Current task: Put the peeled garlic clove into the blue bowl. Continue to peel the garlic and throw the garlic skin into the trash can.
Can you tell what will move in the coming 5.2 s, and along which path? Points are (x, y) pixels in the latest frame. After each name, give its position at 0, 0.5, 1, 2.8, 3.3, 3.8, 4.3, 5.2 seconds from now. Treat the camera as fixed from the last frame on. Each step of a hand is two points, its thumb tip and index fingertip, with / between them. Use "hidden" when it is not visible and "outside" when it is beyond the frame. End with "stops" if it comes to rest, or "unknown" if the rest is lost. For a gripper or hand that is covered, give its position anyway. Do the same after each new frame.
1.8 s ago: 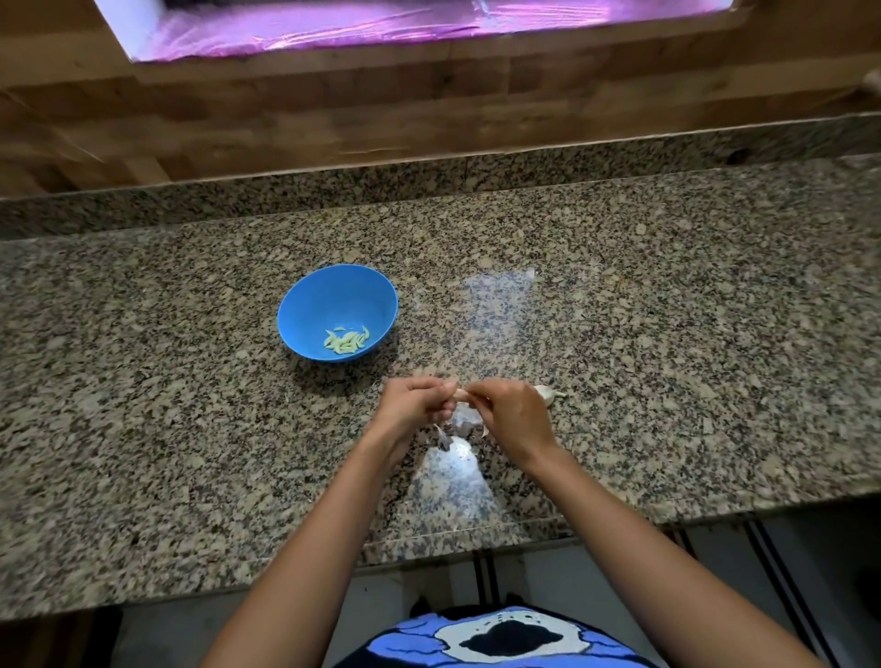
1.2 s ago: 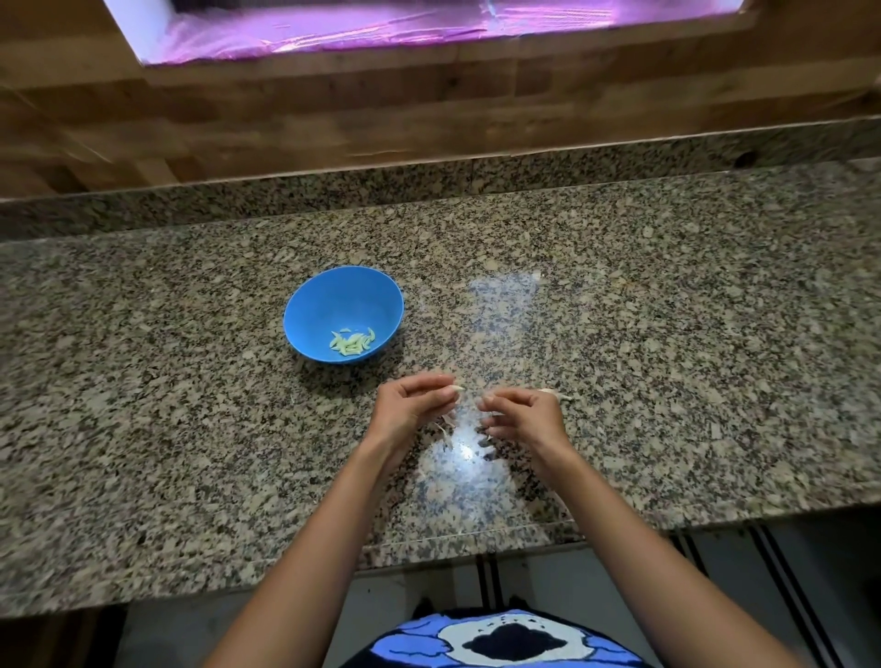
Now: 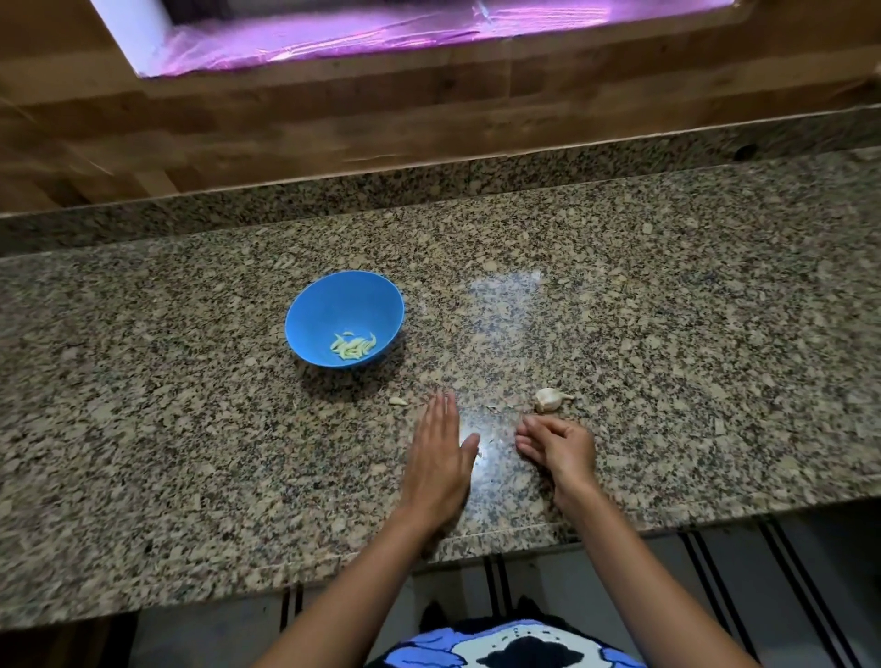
garlic bulb: (549, 399) (549, 399) (549, 399) (549, 399) (549, 399) (549, 399) (549, 399) (499, 400)
garlic skin scraps: (417, 456) (388, 476) (358, 497) hidden hidden hidden hidden hidden
left hand: (472, 428)/(447, 387) (434, 489)/(464, 471) (360, 479)/(362, 466) outside outside outside (411, 420)/(423, 395) (505, 401)/(502, 396)
right hand: (527, 419)/(523, 416) (512, 419)/(508, 420) (398, 455)/(397, 450) outside outside outside (555, 411)/(558, 375) (508, 413)/(502, 401)

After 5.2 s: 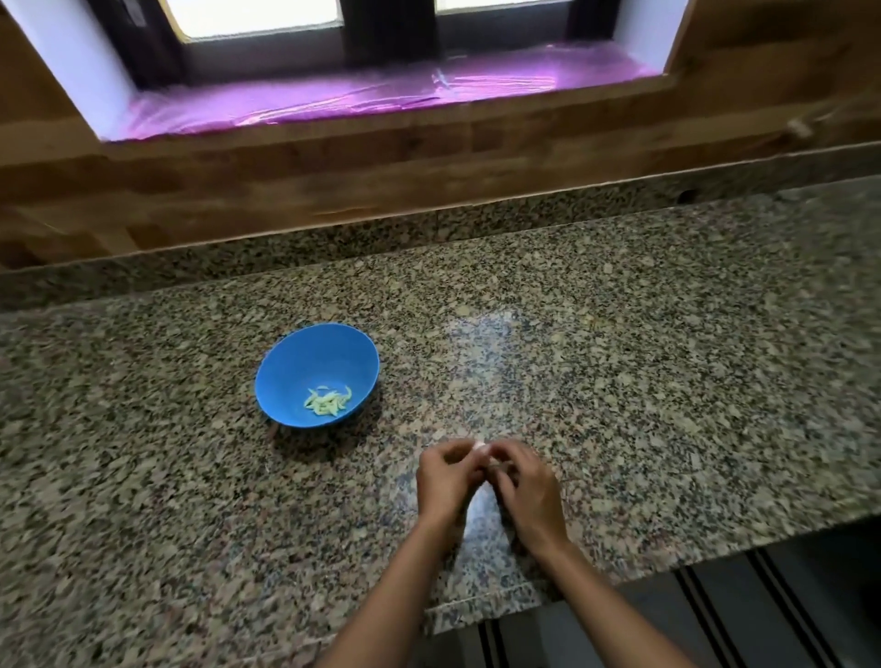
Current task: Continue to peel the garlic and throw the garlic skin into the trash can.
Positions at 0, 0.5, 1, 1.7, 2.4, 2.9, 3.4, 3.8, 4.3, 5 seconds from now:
garlic bulb: (480, 449) (479, 438) (484, 443) (542, 441) stops
garlic clove: hidden hidden hidden hidden hidden (437, 470) (452, 442) (457, 434) (458, 439) (434, 434)
left hand: (486, 449)/(482, 444) (478, 440)/(480, 419) (474, 433)/(472, 420) (432, 466)/(431, 451) (441, 483)/(441, 483) (442, 477)/(442, 477) (448, 439)/(450, 445) (454, 425)/(452, 428) (449, 436)/(452, 420) (436, 440)/(440, 429)
right hand: (491, 463)/(483, 450) (482, 440)/(476, 422) (487, 443)/(481, 433) (462, 483)/(463, 437) (444, 508)/(457, 440) (462, 468)/(452, 434) (458, 452)/(453, 439) (460, 438)/(456, 434) (463, 441)/(454, 446) (467, 443)/(461, 465)

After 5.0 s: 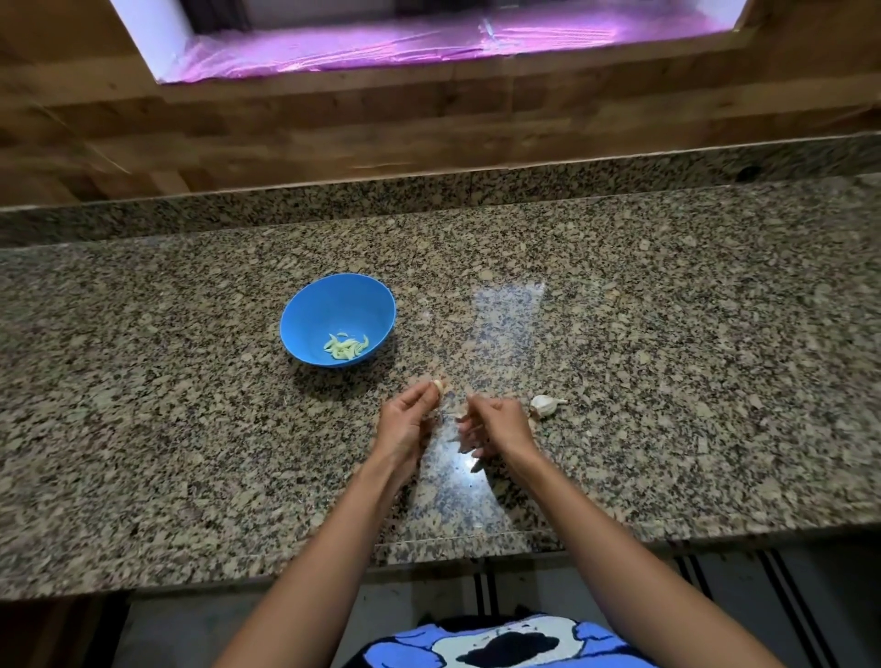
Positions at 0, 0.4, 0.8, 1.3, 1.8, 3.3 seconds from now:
garlic clove: (439, 386) (457, 398) (456, 402) (455, 396) (450, 397) hidden
left hand: (440, 391)/(445, 382) (458, 401)/(452, 384) (454, 398)/(451, 390) (448, 397)/(449, 384) (441, 397)/(442, 385) (344, 483)/(351, 472)
right hand: (469, 398)/(461, 417) (461, 405)/(460, 396) (459, 406)/(460, 395) (450, 410)/(441, 414) (460, 402)/(450, 404) (420, 466)/(418, 465)

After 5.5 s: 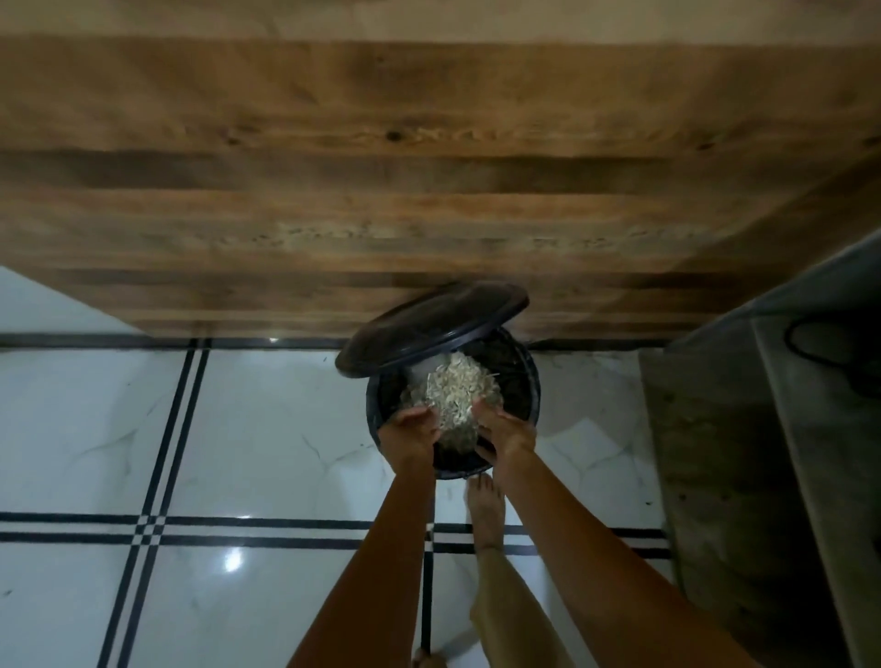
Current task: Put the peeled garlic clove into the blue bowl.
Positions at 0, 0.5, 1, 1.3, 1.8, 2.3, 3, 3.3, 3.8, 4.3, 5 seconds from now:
left hand: (429, 423)/(439, 415) outside unknown
right hand: (465, 404)/(474, 415) outside unknown

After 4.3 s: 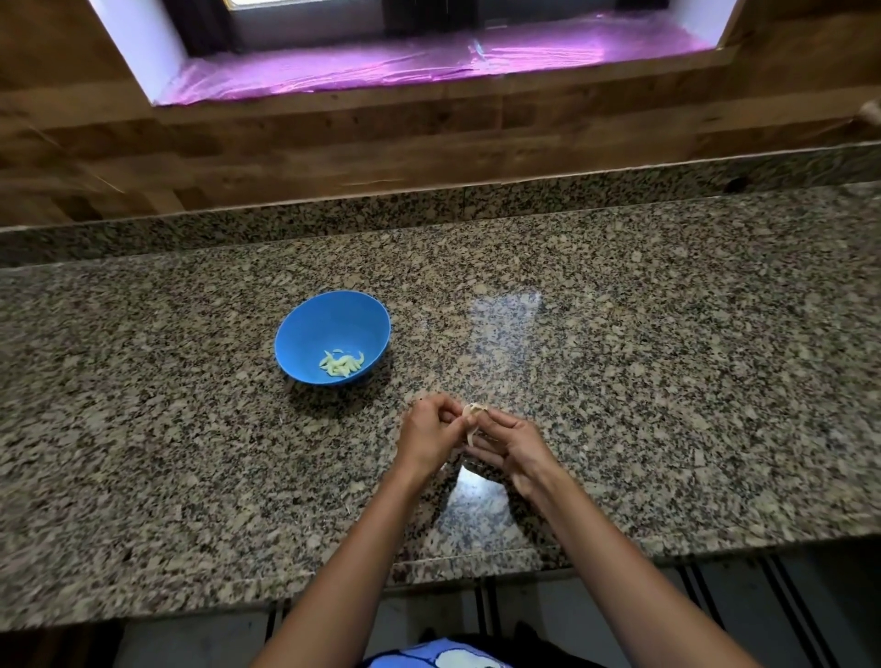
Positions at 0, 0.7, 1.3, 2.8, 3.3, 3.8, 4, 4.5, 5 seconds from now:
garlic bulb: (472, 415) (470, 416) (474, 424) (442, 404) (438, 413) stops
left hand: (476, 416)/(467, 417) (468, 421)/(463, 407) (470, 440)/(473, 415) (458, 414)/(445, 385) (484, 417)/(492, 429) (478, 452)/(480, 449) (483, 443)/(486, 440) (486, 433)/(488, 434) (486, 448)/(489, 443)
right hand: (472, 419)/(469, 413) (471, 425)/(461, 419) (463, 419)/(449, 425) (484, 408)/(476, 409) (487, 423)/(483, 411) (485, 472)/(506, 413) stops

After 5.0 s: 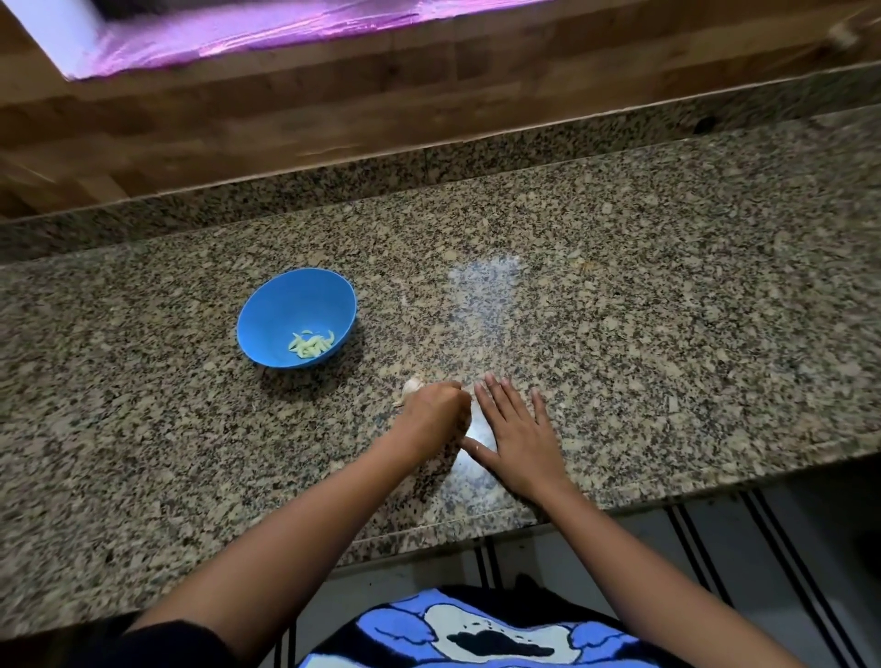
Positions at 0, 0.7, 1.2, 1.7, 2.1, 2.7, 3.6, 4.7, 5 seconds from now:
left hand: (463, 416)/(467, 410) (465, 395)/(466, 392) (448, 391)/(448, 415) (436, 386)/(435, 402) (433, 390)/(432, 415) (433, 386)/(432, 408) (433, 394)/(437, 399) (431, 414)/(435, 405) (431, 413)/(437, 404)
right hand: (461, 435)/(480, 378) (465, 401)/(457, 388) (456, 396)/(449, 388) (450, 398)/(442, 412) (455, 396)/(451, 412) (450, 385)/(446, 398) (470, 396)/(464, 406) (471, 405)/(467, 402) (462, 413)/(468, 407)

